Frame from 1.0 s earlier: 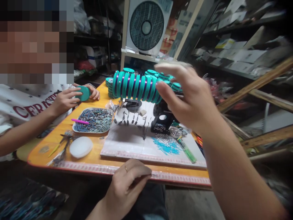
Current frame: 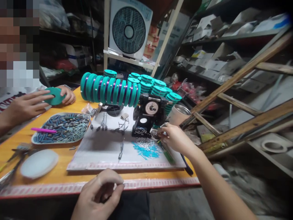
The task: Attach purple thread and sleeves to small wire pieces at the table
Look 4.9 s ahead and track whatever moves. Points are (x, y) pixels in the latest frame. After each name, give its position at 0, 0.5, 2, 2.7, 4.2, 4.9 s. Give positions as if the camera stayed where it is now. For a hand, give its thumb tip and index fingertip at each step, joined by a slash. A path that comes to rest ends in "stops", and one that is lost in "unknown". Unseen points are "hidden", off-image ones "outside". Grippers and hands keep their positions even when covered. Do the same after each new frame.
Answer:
small blue sleeve: hidden hidden (126, 199) (127, 206) hidden hidden
left hand: (120, 184)/(120, 188) (119, 182)/(120, 187) (119, 201)/(123, 202) (121, 205)/(125, 209) (104, 164)/(105, 169) (106, 163)/(108, 166)
right hand: (160, 135)/(159, 136) (159, 132)/(157, 132) (135, 201)/(131, 203) (135, 207)/(131, 212) (126, 182)/(124, 165) (140, 182)/(137, 165)

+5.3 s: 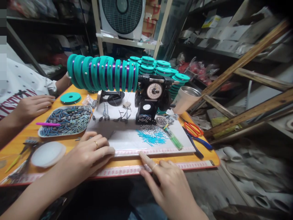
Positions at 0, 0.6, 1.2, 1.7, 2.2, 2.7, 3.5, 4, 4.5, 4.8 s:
fishing line rig with grey sinker and swivel: hidden hidden hidden hidden hidden (109, 150) (114, 154) (112, 156) (109, 157) (110, 159)
left hand: (111, 152)/(113, 155) (104, 153)/(107, 157) (104, 152)/(107, 157) (105, 153)/(108, 157) (105, 151)/(108, 157) (103, 172)/(110, 175) (108, 177)/(105, 176) (98, 184)/(101, 179) (99, 183)/(98, 172) (103, 181)/(108, 178)
right hand: (146, 170)/(142, 153) (144, 172)/(142, 150) (143, 174)/(142, 152) (143, 174)/(143, 152) (142, 174)/(142, 152) (120, 178)/(113, 168) (115, 185)/(108, 184) (110, 181)/(101, 179) (107, 181)/(97, 181) (108, 186)/(103, 177)

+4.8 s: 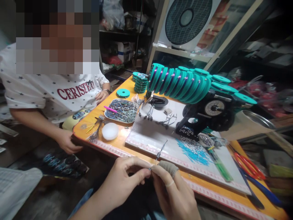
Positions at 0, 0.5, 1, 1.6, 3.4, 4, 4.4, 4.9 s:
small blue sleeve: (152, 169) (150, 172) (152, 175) (175, 190) (164, 172) (160, 171) (159, 167) hidden
fishing line rig with grey sinker and swivel: (158, 155) (157, 154) (160, 156) (169, 161) (176, 150) (162, 143) (164, 145) (166, 147)
left hand: (150, 170)/(153, 170) (149, 173)/(149, 179) (153, 176)/(147, 184) (176, 193)/(167, 197) (166, 172)/(157, 178) (158, 169)/(157, 177) (152, 167)/(159, 173) (168, 177)/(161, 185)
right hand: (156, 177)/(152, 167) (168, 176)/(167, 162) (240, 206)/(241, 194) outside unknown

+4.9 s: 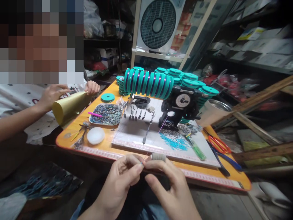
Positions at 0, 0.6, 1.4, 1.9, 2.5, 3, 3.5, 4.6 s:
small blue sleeve: hidden hidden (155, 177) (166, 182) (178, 185) (175, 188) hidden (151, 173)
fishing line rig with grey sinker and swivel: (144, 140) (152, 143) (155, 146) (168, 151) (171, 153) (170, 152) (164, 151) (156, 147)
purple thread: (162, 126) (165, 129) (167, 130) (175, 127) (179, 127) (176, 127) (174, 128) (167, 127)
left hand: (145, 164)/(141, 173) (137, 170)/(147, 170) (154, 175)/(151, 184) (168, 180)/(170, 185) (181, 187)/(180, 193) (174, 187)/(172, 195) (156, 191)/(178, 188) (153, 174)/(148, 183)
right hand: (147, 172)/(145, 168) (155, 168)/(139, 171) (151, 185)/(151, 182) outside (205, 212)/outside unknown

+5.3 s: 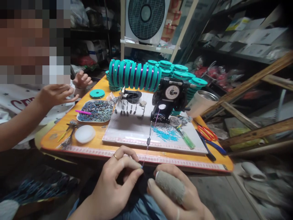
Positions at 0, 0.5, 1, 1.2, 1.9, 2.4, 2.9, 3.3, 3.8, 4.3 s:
small blue sleeve: (142, 167) (153, 173) (159, 175) (153, 173) hidden hidden hidden (143, 168) hidden hidden
fishing line rig with grey sinker and swivel: (148, 141) (150, 143) (159, 144) (148, 142) (143, 142) (147, 143) (151, 144) (149, 144) (151, 145) (154, 145)
purple thread: (157, 119) (160, 119) (164, 119) (161, 120) (156, 119) (157, 119) stops
left hand: (139, 170)/(137, 176) (155, 175)/(156, 181) (160, 176)/(155, 184) (143, 174)/(151, 177) (137, 172)/(144, 173) (132, 172)/(143, 175) (144, 166)/(135, 173) (143, 167)/(139, 174) (142, 171)/(142, 178) (144, 169)/(140, 176)
right hand: (157, 179)/(147, 187) (175, 210)/(171, 208) (180, 213)/(175, 214) outside/(157, 207) (159, 172)/(150, 176) (138, 137)/(132, 145) (145, 169)/(144, 179) (143, 176)/(144, 179) (152, 157)/(143, 156) (148, 163)/(145, 171)

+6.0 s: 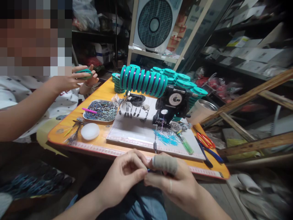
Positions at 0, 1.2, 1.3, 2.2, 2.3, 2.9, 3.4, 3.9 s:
left hand: (149, 169)/(144, 177) (137, 167)/(145, 174) (137, 169)/(146, 174) (150, 170)/(142, 179) (151, 170)/(143, 179) (143, 174)/(151, 174) (133, 164)/(141, 166) (135, 147)/(135, 151)
right hand: (148, 170)/(147, 175) (150, 150)/(143, 157) (149, 150)/(143, 156) unknown

